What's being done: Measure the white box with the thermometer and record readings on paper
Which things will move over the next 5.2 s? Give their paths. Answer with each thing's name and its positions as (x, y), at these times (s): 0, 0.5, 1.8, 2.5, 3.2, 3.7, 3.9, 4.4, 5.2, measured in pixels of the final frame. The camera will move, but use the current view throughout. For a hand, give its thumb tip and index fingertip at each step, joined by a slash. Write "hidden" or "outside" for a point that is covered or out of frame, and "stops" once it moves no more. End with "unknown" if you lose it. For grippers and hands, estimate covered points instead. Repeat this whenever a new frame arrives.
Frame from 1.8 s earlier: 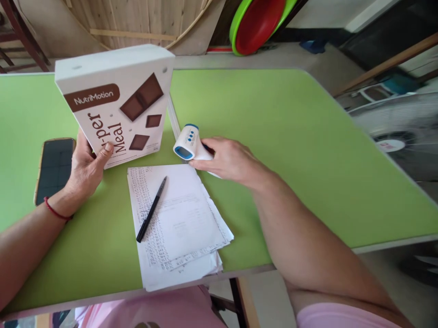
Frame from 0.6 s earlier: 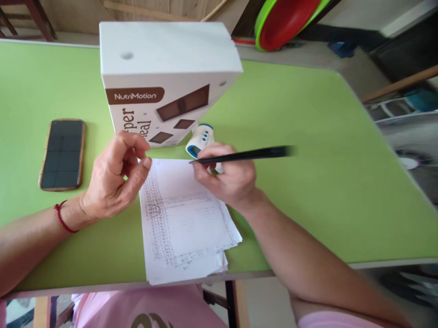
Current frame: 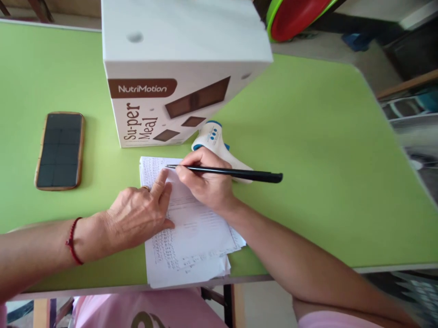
black pen: (224, 171) (216, 172) (215, 173) (218, 169) (225, 168) (223, 165) (221, 166) (218, 167) (228, 179)

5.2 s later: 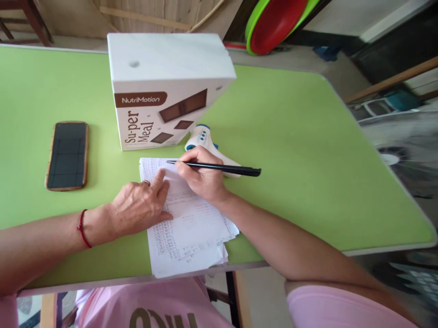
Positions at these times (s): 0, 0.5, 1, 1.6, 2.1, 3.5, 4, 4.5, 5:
white NutriMotion box: (164, 91) (164, 91) (163, 98) (162, 107) (163, 106) (165, 107) (156, 104) (152, 93) (162, 90)
white and blue infrared thermometer: (207, 144) (207, 144) (205, 147) (188, 183) (186, 181) (186, 184) (224, 163) (221, 141) (208, 149)
black pen: (215, 167) (179, 217) (171, 218) stops
left hand: (163, 213)/(160, 189) (138, 134)/(107, 105) unknown
right hand: (176, 161)/(181, 165) (175, 183)/(169, 191) (201, 159)/(206, 154) (168, 192)/(168, 181) (165, 189)/(167, 179) (160, 197)/(166, 190) (189, 168)/(195, 159) (202, 155)/(213, 151) (194, 162)/(206, 155)

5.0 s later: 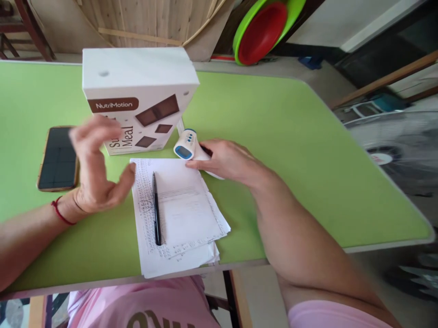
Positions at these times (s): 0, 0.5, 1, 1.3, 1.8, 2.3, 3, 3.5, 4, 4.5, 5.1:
black pen: (156, 209) (156, 197) (205, 168) (193, 165) (188, 169) (187, 169) (188, 169) (190, 169) (191, 170) stops
right hand: (183, 164)/(195, 158) (160, 186)/(152, 191) (168, 164)/(172, 165) (164, 165)/(168, 168) (162, 166)/(166, 172) (161, 167)/(166, 173) (162, 167)/(167, 172) (162, 167)/(168, 172) stops

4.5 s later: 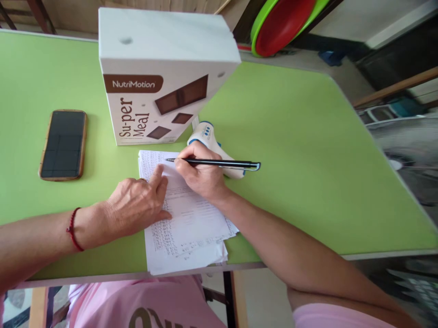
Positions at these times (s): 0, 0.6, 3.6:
white NutriMotion box: (163, 77) (163, 77) (168, 100)
white and blue infrared thermometer: (212, 145) (212, 145) (190, 175)
black pen: (213, 162) (212, 162) (151, 203)
left hand: (163, 215)/(158, 183) (163, 213)/(157, 183) (150, 133)/(146, 132)
right hand: (178, 158)/(184, 165) (177, 158)/(183, 166) (177, 184)/(175, 189)

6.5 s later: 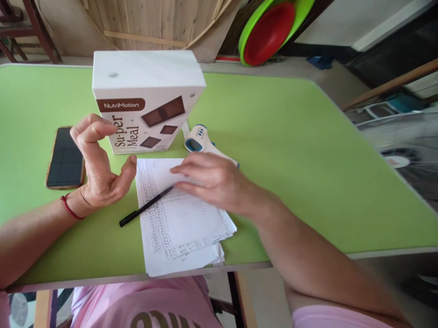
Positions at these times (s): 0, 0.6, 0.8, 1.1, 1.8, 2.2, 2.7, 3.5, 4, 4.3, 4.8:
black pen: (146, 206) (227, 163) (213, 162) (198, 169) (193, 172) (193, 172) (194, 171) (195, 171) (199, 170) stops
right hand: (174, 181)/(171, 176) (179, 160)/(184, 161) (173, 167)/(173, 166) (165, 168)/(170, 172) (163, 170)/(167, 174) (163, 170)/(167, 174) (165, 168)/(167, 174) (166, 168)/(168, 174) (167, 168)/(170, 173) stops

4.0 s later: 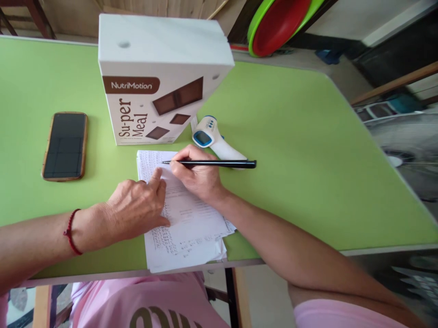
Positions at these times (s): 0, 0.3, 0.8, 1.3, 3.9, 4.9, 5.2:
white NutriMotion box: (160, 79) (160, 79) (160, 79) (160, 79) (158, 84) (165, 94) (163, 95)
white and blue infrared thermometer: (216, 141) (216, 141) (216, 141) (216, 141) (212, 138) (193, 171) (193, 170)
black pen: (209, 163) (210, 162) (213, 162) (208, 163) (149, 188) stops
left hand: (162, 222)/(156, 187) (163, 222)/(157, 188) (162, 220)/(156, 187) (163, 222)/(156, 187) (146, 133)/(130, 107) (150, 132)/(143, 127) (153, 136)/(143, 128)
right hand: (172, 161)/(176, 166) (174, 160)/(178, 166) (175, 159)/(178, 166) (172, 160)/(175, 167) (204, 155)/(215, 150) (172, 179)/(166, 178) (173, 177)/(163, 173)

